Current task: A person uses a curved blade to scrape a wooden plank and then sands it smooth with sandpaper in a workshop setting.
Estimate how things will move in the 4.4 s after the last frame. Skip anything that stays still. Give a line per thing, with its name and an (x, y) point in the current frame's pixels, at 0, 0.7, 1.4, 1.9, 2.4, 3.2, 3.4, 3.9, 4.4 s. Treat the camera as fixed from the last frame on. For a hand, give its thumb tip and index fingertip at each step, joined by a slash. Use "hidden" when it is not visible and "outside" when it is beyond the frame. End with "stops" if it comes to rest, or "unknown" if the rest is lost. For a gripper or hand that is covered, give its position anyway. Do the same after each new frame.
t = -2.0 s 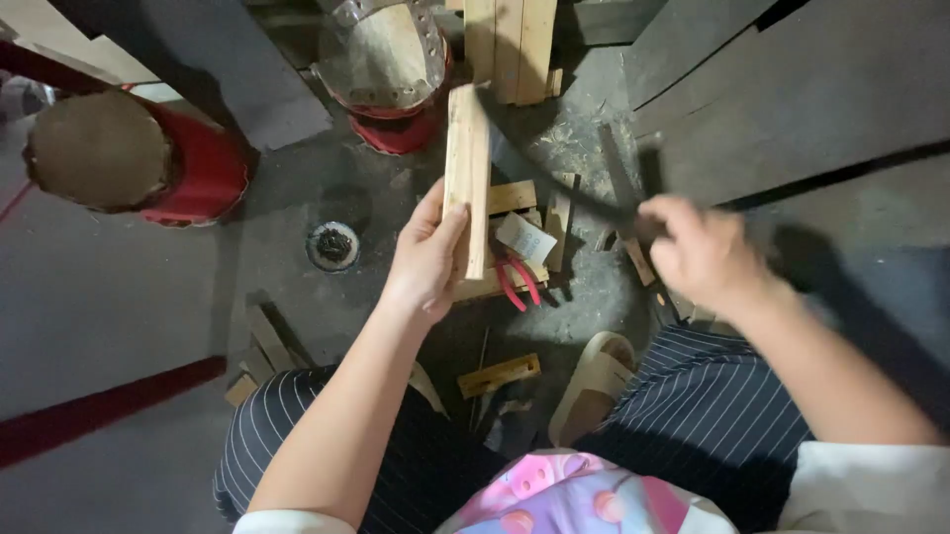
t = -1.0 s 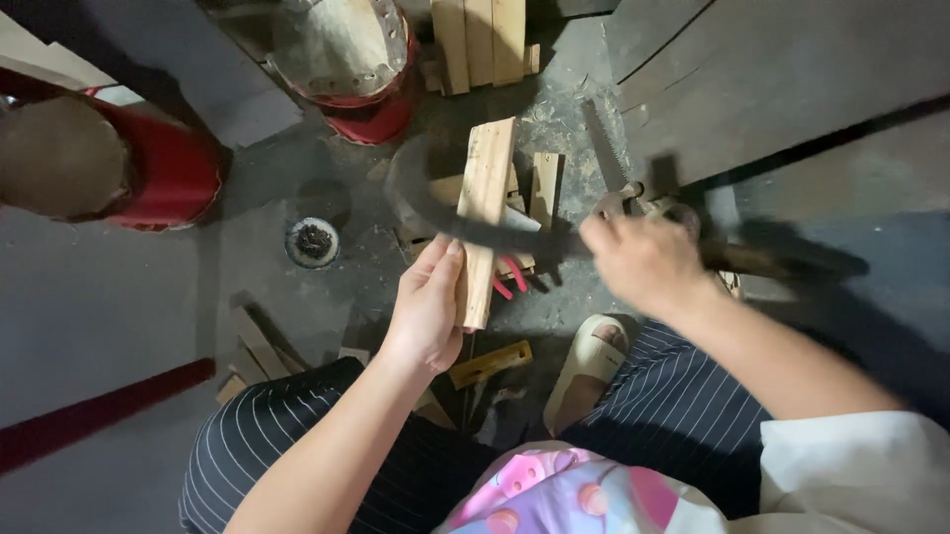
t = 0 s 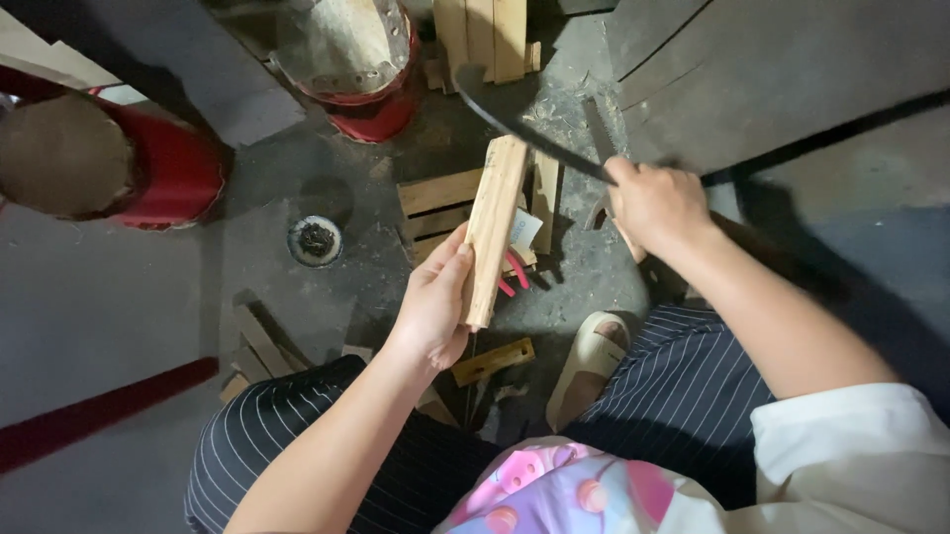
short light wooden plank: (493, 231) (476, 209) (485, 218) (502, 220) (491, 192) (491, 189) (495, 204) (493, 202) (461, 184)
curved sickle blade with long handle: (601, 174) (550, 221) (591, 162) (600, 150) (541, 248) (532, 260) (573, 178) (546, 219) (607, 147)
left hand: (467, 243)/(473, 221) (459, 224)/(468, 206) (464, 227)/(468, 200) (477, 234)/(484, 205) (444, 211)/(489, 216) (463, 218)/(509, 222) (469, 227)/(514, 234) (473, 231)/(497, 249) (461, 225)/(476, 215)
right hand: (612, 192)/(614, 183) (572, 223)/(563, 216) (605, 182)/(608, 169) (609, 173)/(614, 161) (568, 237)/(556, 235) (567, 243)/(552, 244) (594, 190)/(589, 179) (573, 218)/(568, 218) (605, 162)/(618, 157)

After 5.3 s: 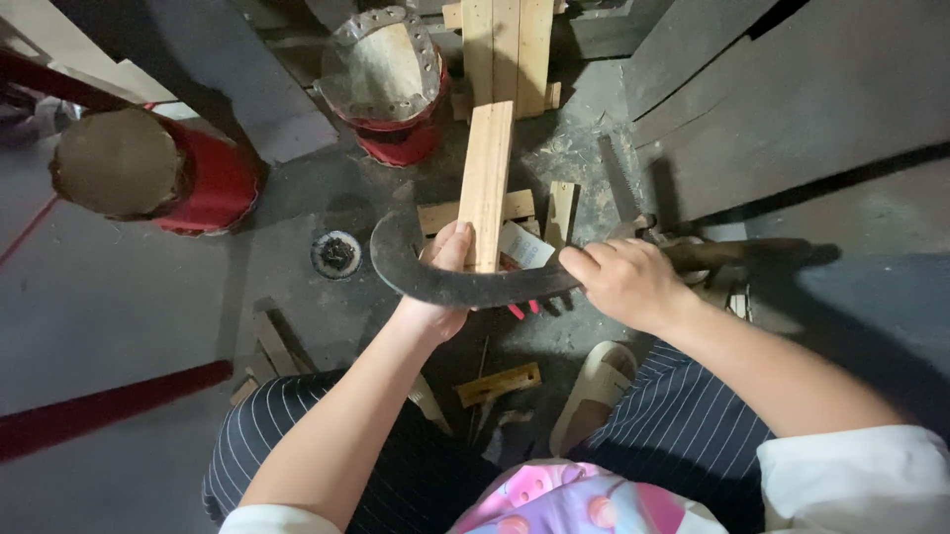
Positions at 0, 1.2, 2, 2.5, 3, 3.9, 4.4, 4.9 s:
short light wooden plank: (484, 196) (515, 212) (516, 220) (524, 235) (528, 238) (520, 232) (519, 233) (503, 204)
curved sickle blade with long handle: (552, 280) (566, 244) (565, 243) (600, 191) (624, 174) (594, 207) (586, 210) (637, 172)
left hand: (470, 224)/(488, 220) (492, 254)/(514, 265) (489, 257)/(517, 267) (497, 264)/(519, 259) (497, 267)/(517, 260) (495, 260)/(516, 256) (493, 263)/(517, 261) (470, 242)/(493, 224)
right hand: (593, 262)/(573, 260) (585, 227)/(580, 230) (590, 232)/(581, 233) (622, 209)/(619, 198) (639, 191)/(639, 176) (610, 220)/(605, 208) (605, 225)/(605, 209) (637, 183)/(651, 184)

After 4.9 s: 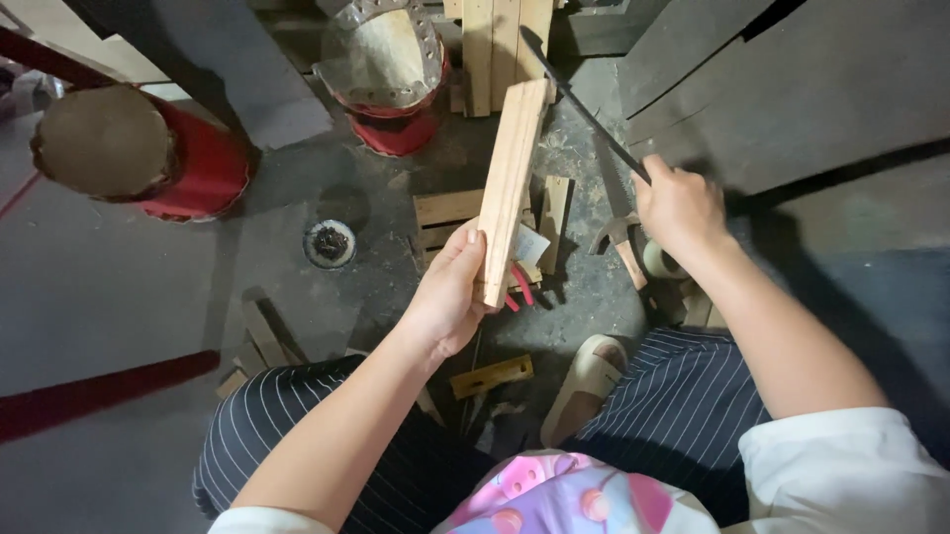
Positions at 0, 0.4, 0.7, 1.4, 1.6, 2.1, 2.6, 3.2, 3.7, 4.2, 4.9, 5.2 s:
short light wooden plank: (508, 193) (495, 188) (499, 196) (510, 206) (506, 217) (501, 216) (511, 223) (494, 204) (495, 210) (509, 220) (519, 231) (513, 218)
curved sickle blade with long handle: (635, 168) (636, 169) (567, 242) (565, 233) (608, 186) (600, 183) (600, 182) (548, 270) (550, 260) (579, 210) (610, 180) (603, 190)
left hand: (475, 230)/(496, 213) (461, 219)/(494, 205) (454, 223)/(497, 231) (496, 245)/(517, 261) (488, 253)/(523, 246) (487, 245)/(491, 271) (492, 255)/(519, 250) (475, 238)/(494, 231) (482, 238)/(498, 231) (485, 248)/(505, 238) (500, 248)/(510, 241) (488, 239)/(498, 228)
right hand: (635, 178)/(649, 180) (633, 180)/(648, 177) (591, 249)/(582, 232) (583, 223)/(579, 224) (628, 202)/(630, 193) (616, 202)/(617, 196) (618, 207)/(618, 197) (577, 257)/(564, 256) (576, 256)/(574, 255) (597, 221)/(597, 219) (629, 198)/(631, 192) (624, 205)/(624, 195)

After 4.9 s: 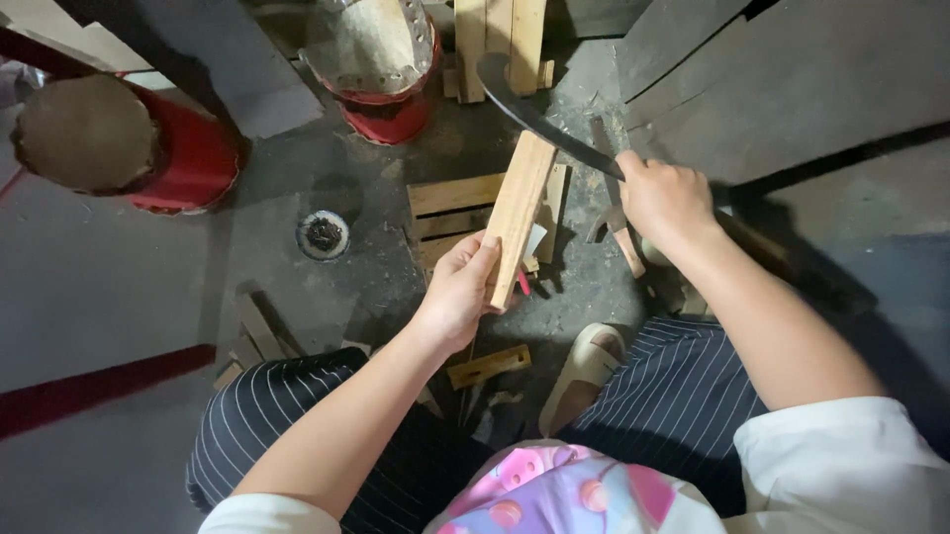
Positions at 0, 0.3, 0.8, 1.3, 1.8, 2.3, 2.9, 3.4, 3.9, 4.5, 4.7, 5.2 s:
short light wooden plank: (515, 220) (509, 206) (483, 191) (513, 228) (502, 222) (514, 230) (519, 222) (509, 184) (495, 183) (499, 183) (506, 200) (495, 199)
curved sickle blade with long handle: (609, 166) (601, 177) (549, 258) (601, 179) (589, 189) (608, 167) (617, 167) (628, 162) (557, 244) (547, 262) (565, 225) (555, 241)
left hand: (496, 237)/(506, 231) (483, 228)/(493, 216) (443, 211)/(476, 205) (471, 246)/(499, 241) (460, 243)/(487, 238) (470, 247)/(498, 243) (470, 242)/(501, 233) (465, 221)/(493, 198) (468, 207)/(489, 191) (470, 217)/(490, 196) (485, 231)/(500, 211) (480, 214)/(499, 203)
right hand: (628, 185)/(630, 178) (623, 192)/(623, 182) (579, 256)/(571, 241) (625, 192)/(627, 187) (606, 210)/(605, 196) (623, 185)/(629, 176) (628, 180)/(634, 177) (630, 174)/(638, 173) (579, 251)/(569, 234) (583, 254)/(565, 244) (590, 232)/(581, 219) (577, 243)/(563, 231)

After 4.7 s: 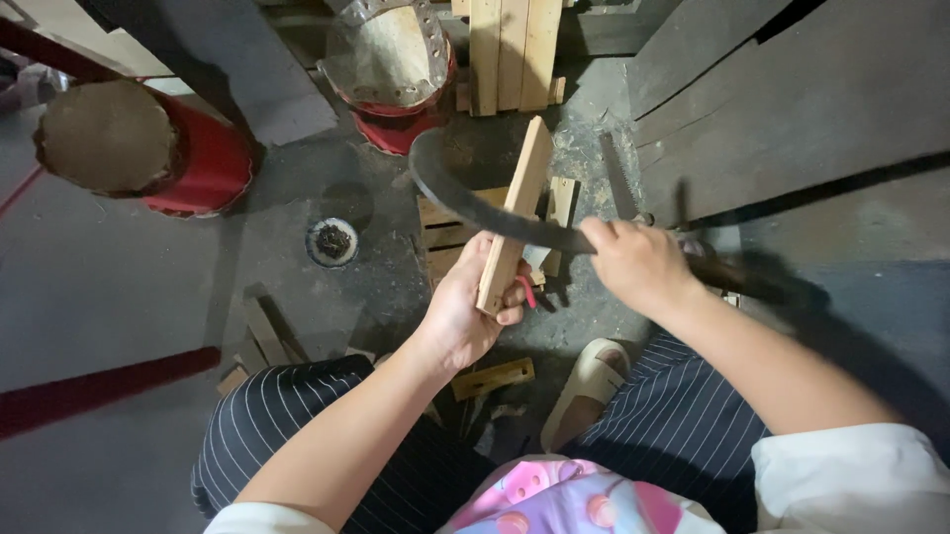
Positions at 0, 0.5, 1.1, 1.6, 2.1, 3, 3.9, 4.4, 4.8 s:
short light wooden plank: (515, 215) (504, 214) (524, 234) (504, 219) (510, 228) (516, 228) (522, 232) (507, 213) (496, 201)
curved sickle blade with long handle: (572, 240) (561, 256) (615, 186) (563, 246) (628, 183) (598, 204) (623, 184) (615, 191) (558, 274)
left hand: (493, 245)/(508, 226) (488, 228)/(508, 218) (496, 254)/(517, 236) (481, 243)/(500, 229) (500, 238)/(505, 232) (490, 242)/(499, 228) (497, 244)/(506, 229) (476, 225)/(499, 202) (475, 218)/(496, 199)
right hand: (597, 248)/(588, 234) (584, 259)/(570, 246) (621, 204)/(631, 201) (582, 257)/(577, 242) (626, 200)/(637, 192) (611, 225)/(609, 207) (637, 200)/(640, 188) (621, 205)/(627, 192) (583, 267)/(571, 261)

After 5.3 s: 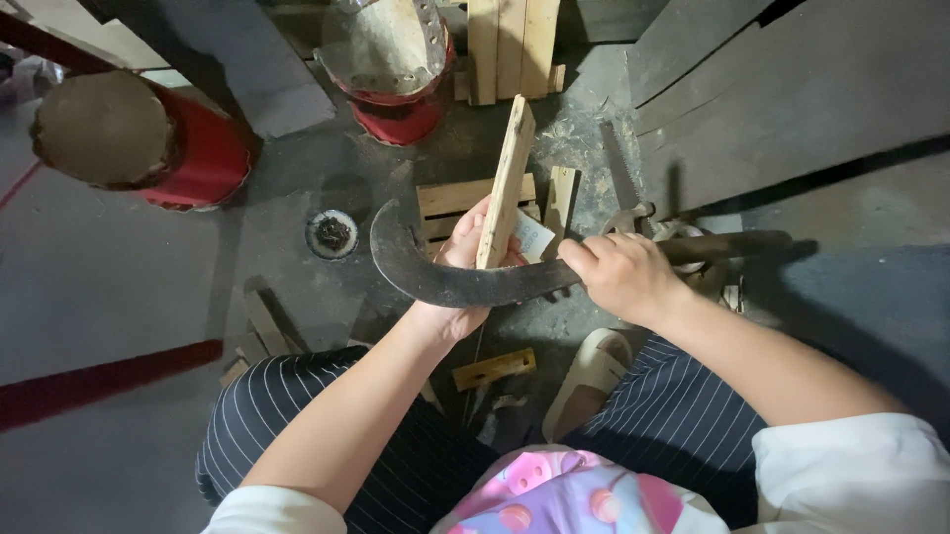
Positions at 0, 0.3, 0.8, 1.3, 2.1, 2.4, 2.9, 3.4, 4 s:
short light wooden plank: (505, 193) (507, 195) (517, 225) (509, 227) (535, 258) (525, 244) (509, 235) (517, 226) (510, 203)
curved sickle blade with long handle: (551, 274) (553, 272) (604, 192) (559, 240) (615, 183) (622, 174) (568, 228) (639, 165) (617, 182)
left hand: (481, 212)/(494, 193) (486, 212)/(497, 193) (496, 236)/(512, 220) (492, 239)/(507, 232) (513, 265)/(529, 254) (505, 256)/(520, 244) (493, 243)/(509, 235) (501, 240)/(509, 229) (506, 234)/(494, 191)
right hand: (593, 252)/(574, 253) (592, 247)/(575, 250) (626, 212)/(633, 203) (587, 247)/(584, 238) (634, 204)/(639, 197) (635, 191)/(640, 185) (592, 235)/(592, 228) (630, 177)/(643, 176) (626, 197)/(617, 169)

